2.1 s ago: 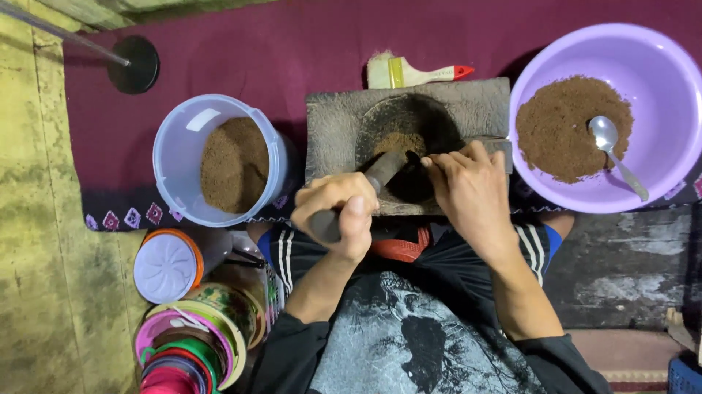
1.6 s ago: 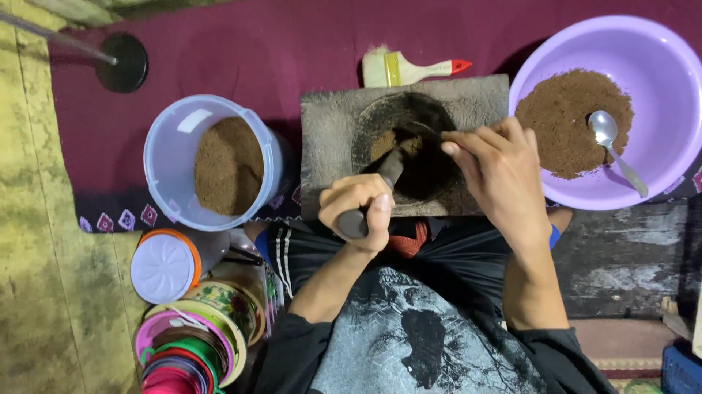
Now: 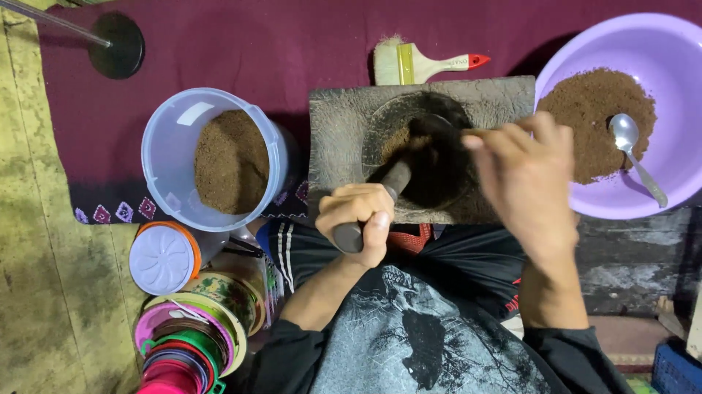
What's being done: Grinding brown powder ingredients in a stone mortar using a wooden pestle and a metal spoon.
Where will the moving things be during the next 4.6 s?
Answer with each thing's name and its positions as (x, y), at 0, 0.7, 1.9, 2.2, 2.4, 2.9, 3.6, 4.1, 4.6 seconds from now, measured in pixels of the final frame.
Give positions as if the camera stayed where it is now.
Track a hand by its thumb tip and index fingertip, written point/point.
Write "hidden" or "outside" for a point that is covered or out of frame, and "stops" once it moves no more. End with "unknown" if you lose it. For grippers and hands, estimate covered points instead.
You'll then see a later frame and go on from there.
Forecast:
dark wooden pestle: (384, 192) (383, 172) (360, 199) (380, 185) (366, 183) (383, 167) (361, 200) (373, 179) (388, 182)
dull metal spoon: (465, 135) (438, 215) (450, 151) (470, 156) (438, 168) (424, 221) (436, 186) (441, 181) (488, 145)
left hand: (386, 211)/(371, 232) (336, 189)/(333, 210) (334, 233)/(321, 258) (384, 184)/(369, 220) (362, 183)/(342, 223) (385, 156)/(368, 194) (351, 212)/(334, 236) (377, 179)/(361, 211) (400, 185)/(382, 210)
right hand: (464, 149)/(477, 159) (432, 225)/(435, 217) (448, 157)/(456, 161) (467, 163)/(467, 165) (434, 171)/(445, 179) (430, 232)/(431, 232) (434, 199)/(438, 184) (440, 193)/(442, 187) (491, 151)/(495, 144)

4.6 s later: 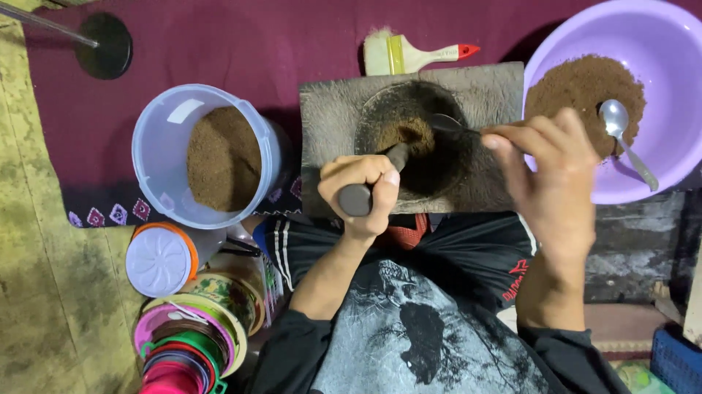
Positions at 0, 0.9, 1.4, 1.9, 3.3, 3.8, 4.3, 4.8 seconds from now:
dark wooden pestle: (382, 171) (374, 179) (387, 185) (356, 218) (365, 199) (347, 204) (376, 168) (330, 220)
dull metal spoon: (480, 132) (442, 165) (456, 117) (422, 186) (474, 126) (465, 146) (444, 206) (436, 126)
left hand: (393, 173)/(376, 199) (386, 180)/(362, 209) (403, 189)/(381, 217) (368, 222)/(351, 252) (370, 195)/(378, 205) (327, 224)/(315, 253) (372, 157)/(365, 192) (288, 260)/(295, 281)
right hand: (483, 138)/(487, 132) (446, 168)/(455, 177) (447, 124)/(459, 131) (425, 192)/(439, 198) (471, 135)/(474, 132) (466, 166)/(469, 167) (455, 211)/(452, 211) (441, 133)/(442, 140)

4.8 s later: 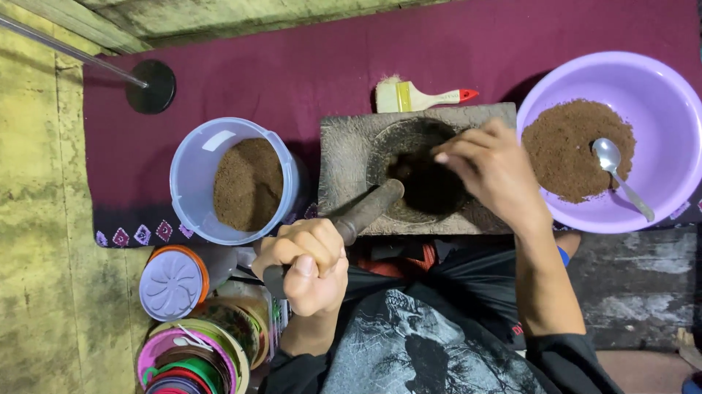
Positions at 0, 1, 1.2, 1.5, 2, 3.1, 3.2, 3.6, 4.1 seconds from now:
dark wooden pestle: (348, 225) (385, 198) (386, 190) (368, 198) (389, 195) (369, 205) (367, 200) (394, 193) (368, 203)
dull metal spoon: (440, 154) (478, 200) (444, 219) (469, 169) (493, 200) (447, 187) (438, 190) (485, 205) (456, 171)
left hand: (312, 256)/(315, 280) (347, 219)/(339, 219) (379, 188)/(376, 205) (342, 217)/(333, 239) (384, 193)/(378, 215) (350, 222)/(345, 253) (349, 222)/(343, 253) (393, 185)/(388, 209) (359, 217)/(351, 248)
right hand: (444, 161)/(445, 166) (487, 209)/(483, 201) (448, 220)/(450, 216) (468, 177)/(464, 171) (504, 212)/(499, 199) (447, 188)/(444, 190) (447, 197)/(444, 199) (503, 217)/(497, 207) (467, 169)/(470, 175)

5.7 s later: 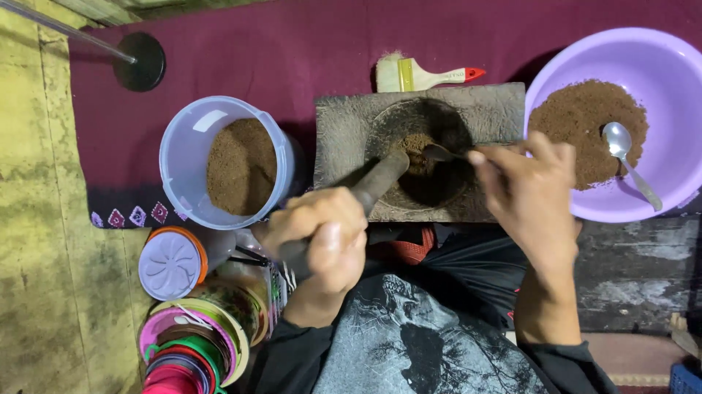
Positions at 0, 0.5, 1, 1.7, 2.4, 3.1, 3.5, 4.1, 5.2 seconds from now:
dark wooden pestle: (360, 197) (371, 198) (384, 171) (384, 193) (374, 177) (363, 204) (382, 179) (362, 209) (356, 201)
dull metal spoon: (468, 156) (435, 165) (461, 212) (484, 159) (453, 193) (448, 146) (487, 185) (440, 154) (440, 177)
left hand: (329, 226)/(323, 244) (367, 208)/(369, 231) (383, 155)/(378, 180) (380, 192)/(368, 223) (367, 185)/(365, 217) (342, 233)/(339, 260) (373, 180)/(367, 205) (339, 241)/(331, 262) (332, 221)/(332, 247)
right hand: (477, 154)/(478, 160) (442, 169)/(443, 176) (472, 230)/(472, 216) (496, 156)/(493, 157) (458, 201)/(457, 202) (453, 147)/(461, 151) (485, 193)/(486, 185) (445, 158)/(447, 157) (451, 184)/(450, 185)

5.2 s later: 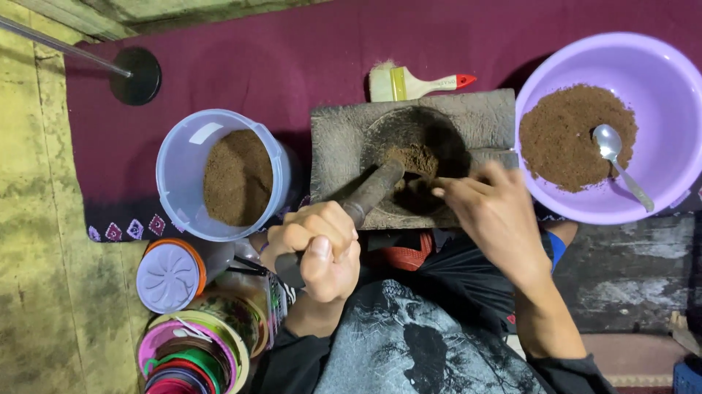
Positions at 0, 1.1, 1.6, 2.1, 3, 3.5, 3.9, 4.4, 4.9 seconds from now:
dark wooden pestle: (352, 210) (334, 212) (324, 215) (383, 187) (382, 193) (355, 210) (380, 177) (352, 218) (375, 201)
dull metal spoon: (435, 183) (428, 170) (424, 167) (465, 155) (484, 172) (431, 181) (446, 215) (440, 153) (454, 165)
left hand: (329, 231)/(330, 256) (291, 247)/(296, 272) (281, 253)/(287, 276) (383, 187)/(384, 209) (384, 184)/(372, 218) (336, 230)/(325, 263) (380, 161)/(375, 199) (318, 247)/(317, 273) (378, 201)/(366, 231)
right hand: (447, 189)/(445, 190) (436, 170)/(436, 170) (434, 171)/(436, 172) (466, 161)/(474, 164) (498, 177)/(497, 176) (441, 183)/(438, 187) (453, 217)/(455, 223) (448, 152)/(456, 155) (455, 169)/(464, 174)

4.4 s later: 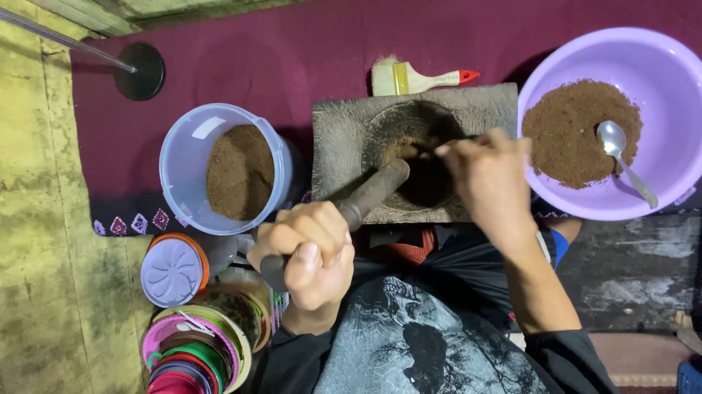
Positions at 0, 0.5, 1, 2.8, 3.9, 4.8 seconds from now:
dark wooden pestle: (351, 212) (376, 197) (325, 208) (399, 182) (404, 184) (398, 216)
dull metal spoon: (441, 151) (455, 163) (438, 204) (519, 164) (502, 166) (498, 172)
left hand: (317, 241)/(316, 267) (378, 197)/(366, 227) (282, 239)/(288, 262) (405, 164)/(400, 190) (419, 182)/(394, 208) (428, 222)/(393, 250)
right hand: (449, 149)/(457, 153) (455, 167)/(465, 172) (442, 200)/(442, 198) (571, 176)/(542, 172) (541, 182)/(513, 171) (534, 184)/(509, 175)

